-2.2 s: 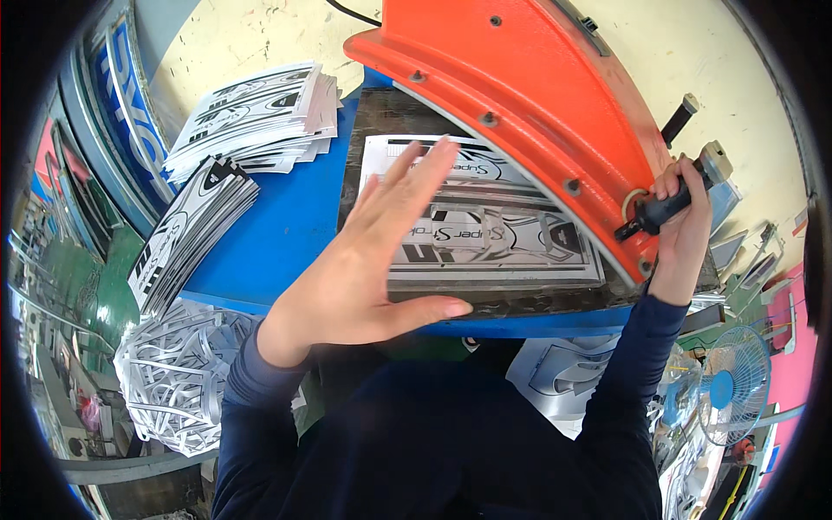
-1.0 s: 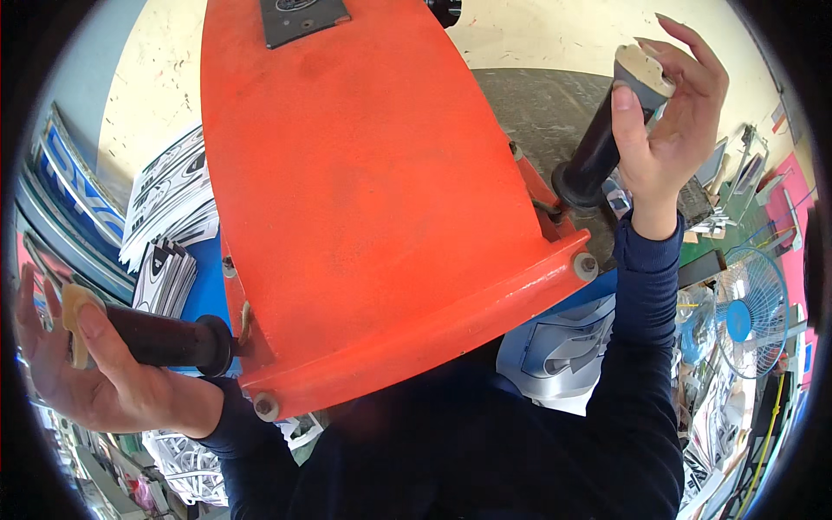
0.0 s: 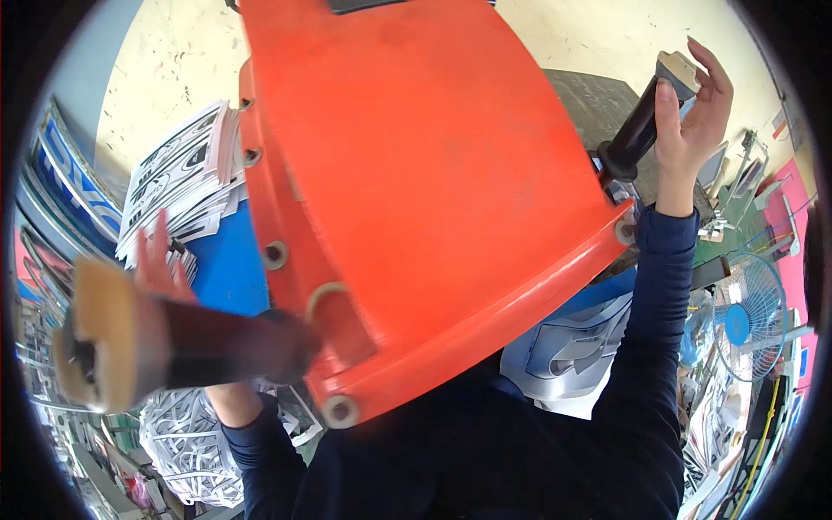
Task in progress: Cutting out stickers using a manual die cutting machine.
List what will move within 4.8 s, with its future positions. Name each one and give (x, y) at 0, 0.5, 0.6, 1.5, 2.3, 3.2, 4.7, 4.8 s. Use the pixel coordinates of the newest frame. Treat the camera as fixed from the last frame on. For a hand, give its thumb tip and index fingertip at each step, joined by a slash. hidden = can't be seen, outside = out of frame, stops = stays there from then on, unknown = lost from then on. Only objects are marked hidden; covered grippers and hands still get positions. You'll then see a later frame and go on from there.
orange swing-arm press head: (416, 182) (456, 86) (449, 84) (453, 30) (433, 45) stops
clear acrylic cutting die: (392, 260) (392, 260) (392, 260) (392, 260) (401, 256) (568, 118) (570, 90) (565, 87)
cut-out SuperStroke sticker: hidden hidden hidden hidden hidden (432, 244) (48, 345) (87, 287)
left hand: (158, 283)/(135, 229) (290, 302)/(277, 252) (293, 302)/(284, 254) (300, 320)/(289, 256) (293, 327)/(286, 256) (420, 285)/(419, 228) (89, 346)/(71, 327) (112, 344)/(96, 318)
right hand: (658, 76)/(700, 50) (710, 107)/(669, 65) (723, 125)/(660, 72) (643, 49)/(647, 59) (457, 306)/(471, 243) (597, 220)/(553, 183) (633, 216)/(586, 177) (631, 217)/(585, 178)

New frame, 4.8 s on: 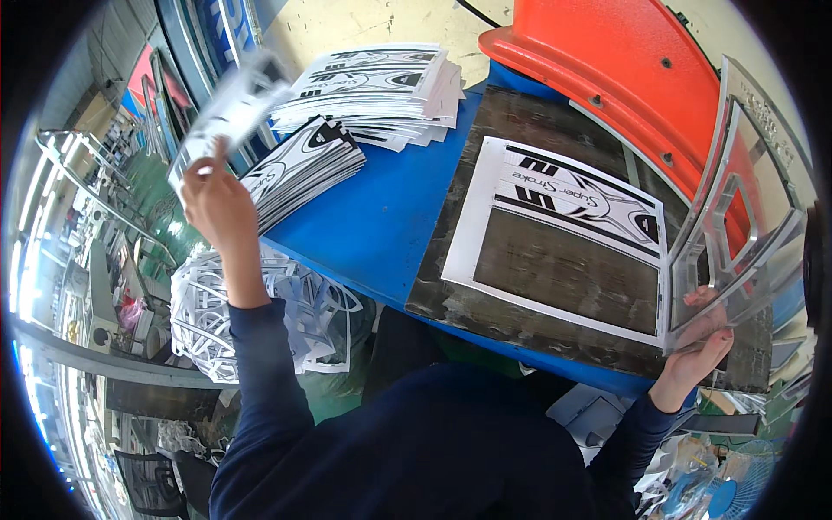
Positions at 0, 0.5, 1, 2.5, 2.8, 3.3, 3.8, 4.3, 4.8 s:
clear acrylic cutting die: (734, 214) (718, 193) (629, 186) (567, 235) (564, 235) (567, 235) (570, 248) stops
printed sticker sheet: (562, 234) (567, 234) (561, 279) (552, 294) stops
cut-out SuperStroke sticker: (231, 117) (275, 170) stops
left hand: (225, 179)/(223, 147) (498, 215)/(521, 173) (516, 309)/(544, 241) (454, 274)/(469, 178) (454, 275)/(468, 183) (455, 275)/(469, 185) (438, 272)/(457, 182) (434, 269)/(445, 184) (434, 269)/(440, 184)
right hand: (724, 340)/(706, 292) (702, 324)/(700, 284) (651, 294)/(694, 258) (580, 305)/(618, 268) (578, 302)/(615, 268) (577, 303)/(616, 269) (630, 325)/(680, 245) (624, 330)/(666, 254) (623, 330)/(665, 254)

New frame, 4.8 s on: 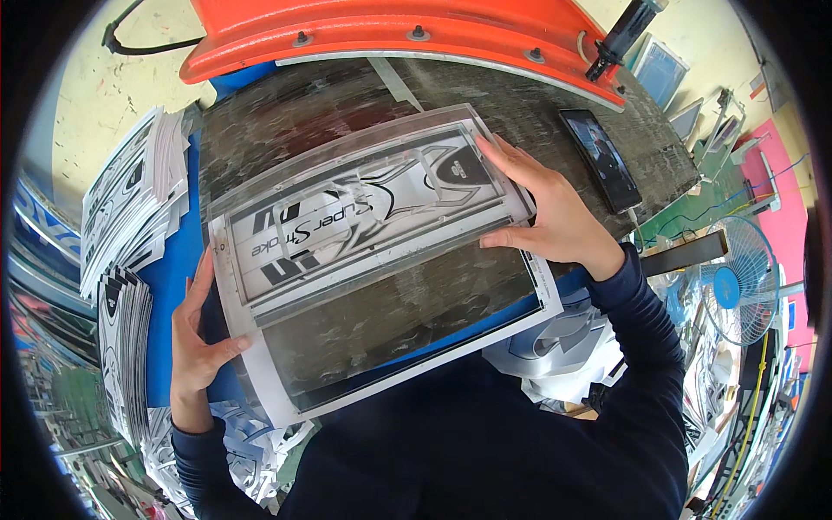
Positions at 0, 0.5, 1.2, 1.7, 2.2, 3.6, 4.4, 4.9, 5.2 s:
orange swing-arm press head: (403, 19) (403, 19) (403, 19) (403, 19) (403, 19) (403, 19) (394, 7) (396, 47) (350, 102)
left hand: (250, 346)/(212, 253) (250, 346)/(212, 252) (251, 347)/(212, 253) (252, 346)/(213, 253) (266, 343)/(224, 248) (209, 330)/(181, 242) (196, 311)/(201, 319) (185, 309)/(179, 328) (187, 373)/(121, 376)
right hand: (484, 248)/(477, 137) (486, 248)/(477, 136) (486, 249)/(477, 140) (487, 246)/(477, 141) (496, 244)/(483, 141) (652, 36)/(651, 32) (625, 14)/(625, 23) (629, 96)/(608, 66) (502, 309)/(515, 85)

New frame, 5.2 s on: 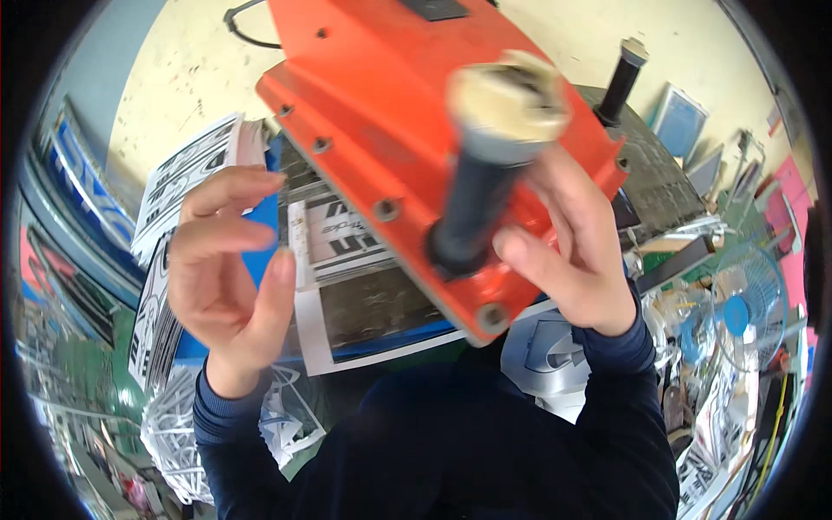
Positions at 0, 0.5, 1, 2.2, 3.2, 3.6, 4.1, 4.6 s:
orange swing-arm press head: (416, 130) (400, 184) (382, 192) (447, 108) (447, 56) (423, 51) stops
clear acrylic cutting die: (338, 234) (338, 234) (338, 234) (338, 234) (338, 234) (338, 234) (406, 195) (359, 150)
left hand: (289, 252)/(250, 224) (162, 258)/(95, 230) (155, 279)/(105, 269) (250, 283)/(241, 302) (292, 295)/(281, 306) (289, 311)/(273, 261) (300, 319)/(275, 243) (306, 315)/(286, 243)
right hand: (503, 225)/(509, 115) (597, 78)/(627, 47) (579, 96)/(614, 70) (639, 83)/(633, 59) (650, 57)/(617, 58) (512, 135)/(540, 97) (434, 265)/(445, 212) (448, 194)/(458, 163)

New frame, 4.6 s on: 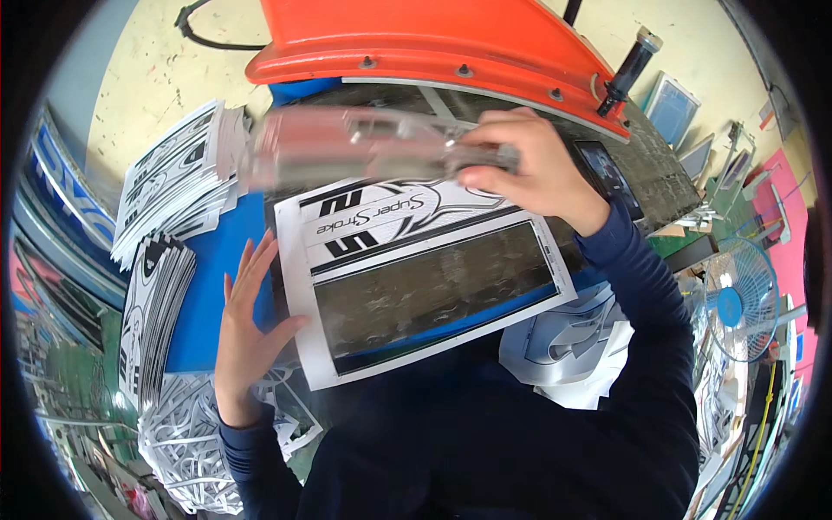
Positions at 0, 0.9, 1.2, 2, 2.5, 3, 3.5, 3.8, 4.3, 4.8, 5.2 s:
clear acrylic cutting die: (377, 146) (611, 116) (602, 112) (603, 111) (594, 83) (547, 80) (564, 88) (575, 100) stops
printed sticker sheet: (422, 253) (422, 253) (422, 253) (415, 205) (411, 238) (427, 235) (158, 407) hidden hidden hidden hidden
cut-out SuperStroke sticker: (403, 214) (423, 207) (432, 194) (214, 132) (71, 294) (182, 302) stops
left hand: (301, 319)/(275, 243) (410, 254)/(407, 185) (396, 213)/(400, 196) (176, 172)/(175, 169) (94, 337)/(85, 321) (275, 295)/(276, 247) (78, 417)/(66, 409) (85, 446)/(78, 450) (122, 242)/(111, 215) (152, 207)/(152, 191) (141, 189)/(142, 191)
right hand: (457, 188)/(465, 153) (625, 208)/(579, 174) (618, 211)/(573, 171) (617, 209)/(572, 171) (609, 211)/(578, 171) (576, 223)/(565, 175) (580, 228)/(568, 180) (579, 222)/(564, 176) (594, 219)/(558, 174) (585, 221)/(555, 177) (586, 222)/(555, 176)

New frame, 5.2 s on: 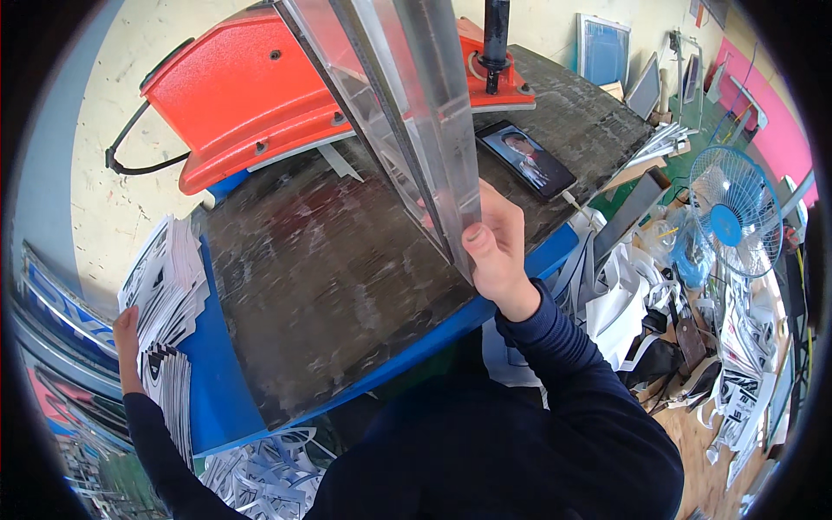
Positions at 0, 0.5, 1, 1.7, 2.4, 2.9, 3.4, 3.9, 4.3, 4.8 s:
clear acrylic cutting die: (410, 117) (415, 120) (428, 116) (313, 230) (310, 291) (313, 298) (315, 299) (336, 292) (337, 293) (346, 296)
printed sticker sheet: (146, 276) (117, 246) (315, 257) (317, 268) (324, 266) stops
left hand: (135, 308)/(136, 309) (116, 287)/(116, 283) (321, 332)/(343, 297) (268, 351)/(254, 310) (286, 389)/(230, 318) (288, 391)/(239, 327) (289, 393)/(239, 328) (277, 407)/(236, 333) stops
right hand: (454, 237)/(427, 194) (456, 241)/(430, 193) (481, 233)/(452, 187) (397, 267)/(383, 206) (398, 305)/(376, 257) (394, 315)/(373, 268) (401, 317)/(367, 266) (447, 292)/(408, 200) (444, 298)/(404, 204) unknown

